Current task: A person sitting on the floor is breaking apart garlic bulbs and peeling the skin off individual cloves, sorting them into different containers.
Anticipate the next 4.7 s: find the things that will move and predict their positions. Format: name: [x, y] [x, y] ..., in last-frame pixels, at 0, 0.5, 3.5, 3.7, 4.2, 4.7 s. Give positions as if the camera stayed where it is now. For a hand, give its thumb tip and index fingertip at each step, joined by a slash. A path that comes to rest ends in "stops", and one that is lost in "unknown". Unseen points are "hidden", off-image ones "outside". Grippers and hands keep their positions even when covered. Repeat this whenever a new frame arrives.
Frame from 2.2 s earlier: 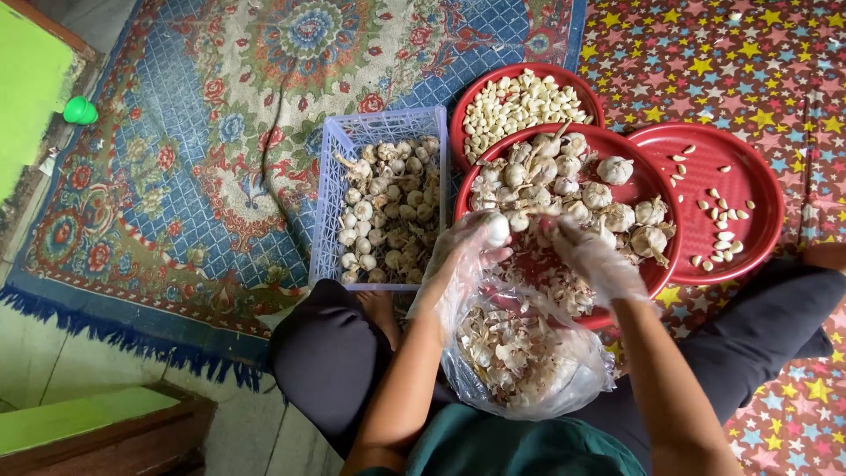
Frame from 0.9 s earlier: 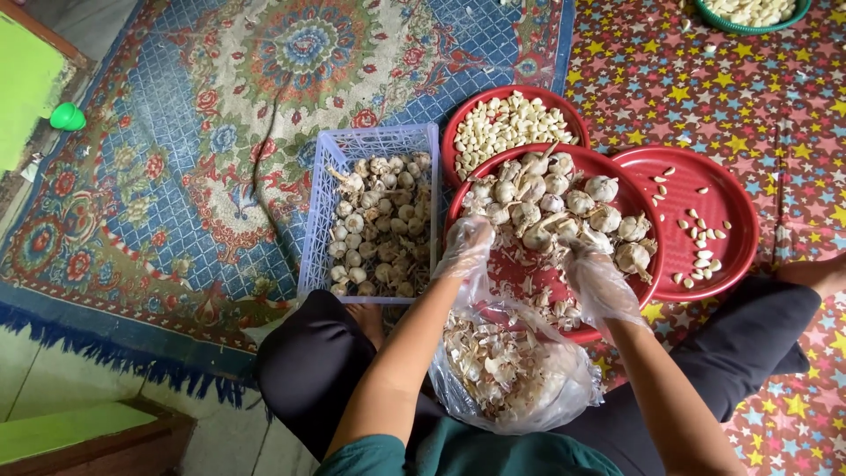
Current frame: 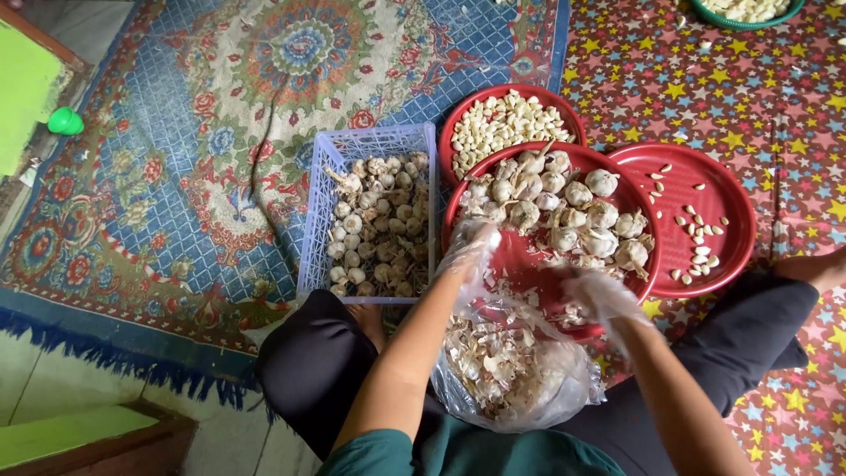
white garlic bulb: [490, 239] hidden [506, 261] stops
left hand: [496, 227]/[498, 233] [480, 226]/[465, 230] [451, 245]/[513, 275] [449, 240]/[512, 278] [505, 281]/[491, 242] [473, 256]/[504, 248]
right hand: [566, 278]/[561, 276] [603, 289]/[602, 292] [526, 312]/[520, 279] [520, 300]/[519, 263] [530, 302]/[526, 272] [515, 292]/[516, 253]

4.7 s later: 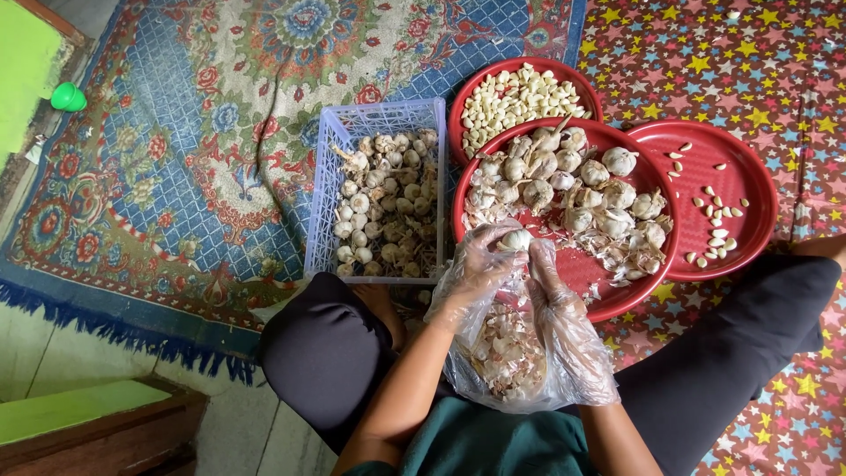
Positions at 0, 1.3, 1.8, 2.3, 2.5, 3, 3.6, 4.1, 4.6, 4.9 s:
white garlic bulb: [516, 241] [518, 246] [525, 255] [524, 263] [526, 264] [516, 247] stops
small black-handled knife: hidden [570, 331] [565, 333] [572, 331] [575, 330] [565, 327] [551, 329] [539, 331] [558, 317] [584, 286]
left hand: [482, 237]/[515, 229] [528, 263]/[526, 239] [494, 236]/[511, 237] [514, 268]/[521, 266] [522, 268]/[528, 248] [473, 237]/[512, 236] [503, 261]/[516, 250] [512, 244]/[514, 250] [504, 237]/[513, 240] [506, 236]/[521, 230]
right hand: [527, 274]/[528, 235] [555, 273]/[549, 275] [549, 274]/[549, 290] [539, 272]/[538, 265] [567, 273]/[562, 266] [553, 284]/[545, 255] [524, 283]/[521, 250] [529, 285]/[532, 250] [563, 267]/[550, 254] [588, 260]/[565, 257]

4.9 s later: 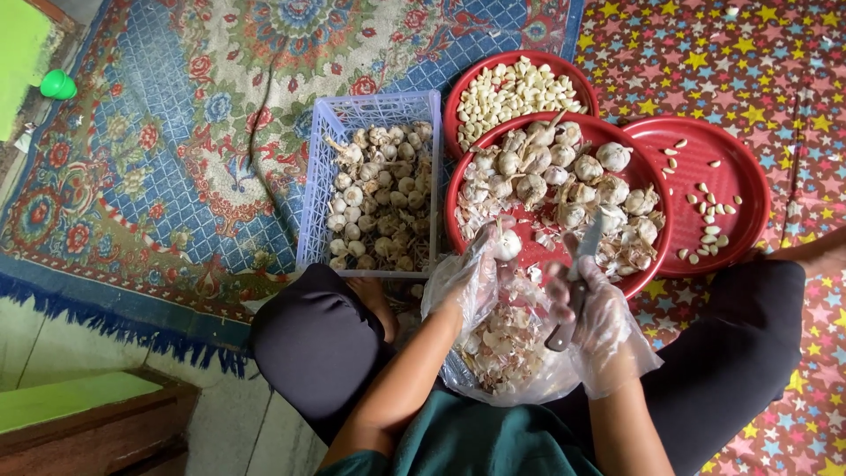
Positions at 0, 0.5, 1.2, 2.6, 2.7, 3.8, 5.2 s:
white garlic bulb: [506, 245] [503, 241] [502, 247] [504, 244] [510, 243] [523, 249] [504, 248]
small black-handled knife: [575, 283] [536, 293] [534, 295] [542, 296] [539, 301] [554, 285] [550, 294]
left hand: [498, 232]/[513, 226] [476, 217]/[509, 225] [494, 235]/[506, 230] [495, 233]/[494, 229] [496, 245]/[497, 244] [510, 235]/[516, 240] [501, 229]/[514, 226]
right hand: [579, 257]/[557, 254] [531, 294]/[527, 259] [528, 298]/[524, 264] [539, 279]/[535, 242] [528, 275]/[524, 241] [553, 256]/[546, 247] [547, 270]/[545, 255]

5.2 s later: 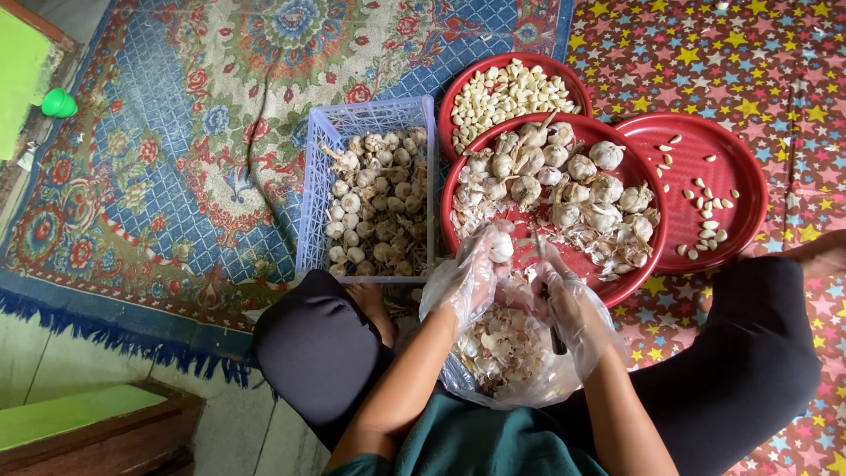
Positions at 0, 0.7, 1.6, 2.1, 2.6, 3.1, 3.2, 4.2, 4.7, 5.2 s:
white garlic bulb: [500, 247] [521, 244] [523, 260] [522, 251] [519, 253] [507, 250] [507, 252] [518, 250] stops
small black-handled knife: [547, 292] [564, 271] [559, 287] [564, 288] [544, 291] [533, 280] [533, 280] [551, 286] [545, 293] [551, 294]
left hand: [496, 228]/[510, 225] [538, 269]/[535, 223] [508, 277]/[533, 264] [518, 255]/[525, 249] [500, 252]/[525, 267] [496, 258]/[521, 269] [494, 259]/[518, 268] [492, 267]/[517, 264] [490, 253]/[515, 243] [516, 260]/[516, 235]
right hand: [543, 268]/[542, 254] [546, 254]/[540, 256] [536, 284]/[533, 270] [537, 274]/[532, 276] [538, 285]/[528, 237] [527, 273]/[520, 246] [522, 273]/[515, 251] [546, 270]/[539, 239] [540, 278]/[535, 253] [602, 265]/[570, 252]

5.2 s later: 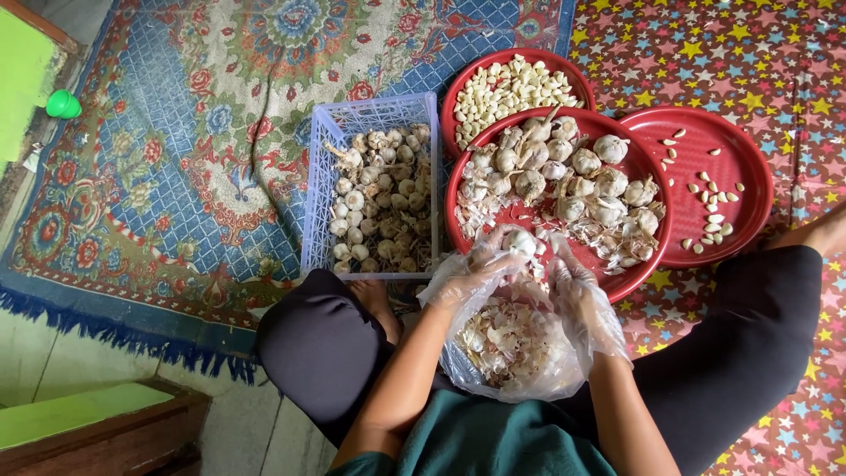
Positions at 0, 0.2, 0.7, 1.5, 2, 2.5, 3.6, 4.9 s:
left hand: [519, 257]/[520, 232] [511, 245]/[525, 238] [488, 228]/[525, 256] [473, 222]/[520, 238] [493, 226]/[522, 232] [532, 270]/[536, 236] [528, 254]/[534, 248] [493, 238]/[519, 236]
right hand: [605, 262]/[573, 250] [555, 277]/[558, 253] [537, 278]/[533, 251] [540, 284]/[534, 255] [537, 278]/[532, 254] [554, 274]/[551, 248] [550, 275]/[543, 260] [547, 292]/[542, 260]

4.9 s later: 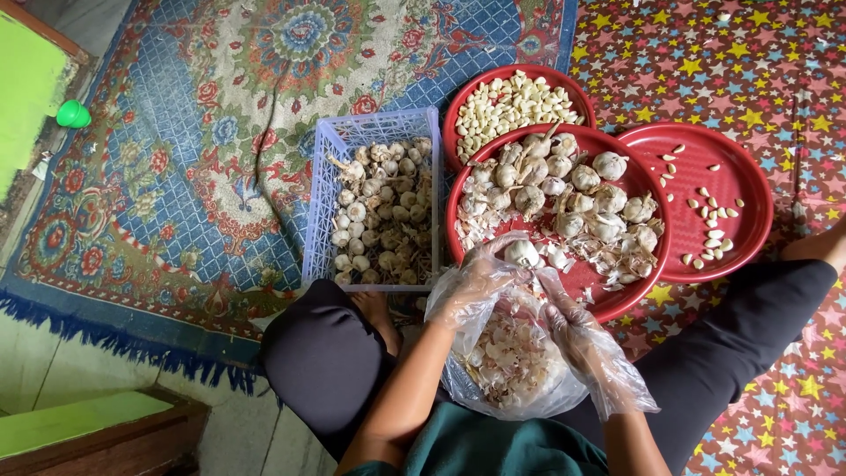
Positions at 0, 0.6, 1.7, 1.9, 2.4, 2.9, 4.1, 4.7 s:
white garlic bulb: [521, 254] [522, 264] [536, 272] [532, 266] [536, 270] [524, 263] [521, 265] [532, 261]
small black-handled knife: [550, 304] hidden hidden [568, 309] [559, 312] [545, 306] [544, 305] [562, 308]
left hand: [491, 252]/[516, 251] [523, 274]/[523, 262] [508, 270]/[502, 244] [499, 267]/[492, 246] [487, 254]/[511, 247] [482, 229]/[507, 236] [499, 261]/[535, 268] [483, 273]/[530, 269]
right hand: [545, 306]/[539, 274] [549, 288]/[548, 265] [557, 294]/[555, 280] [566, 285]/[566, 305] [554, 295]/[550, 277] [542, 280]/[535, 275] [534, 277]/[534, 250] [562, 284]/[551, 296]

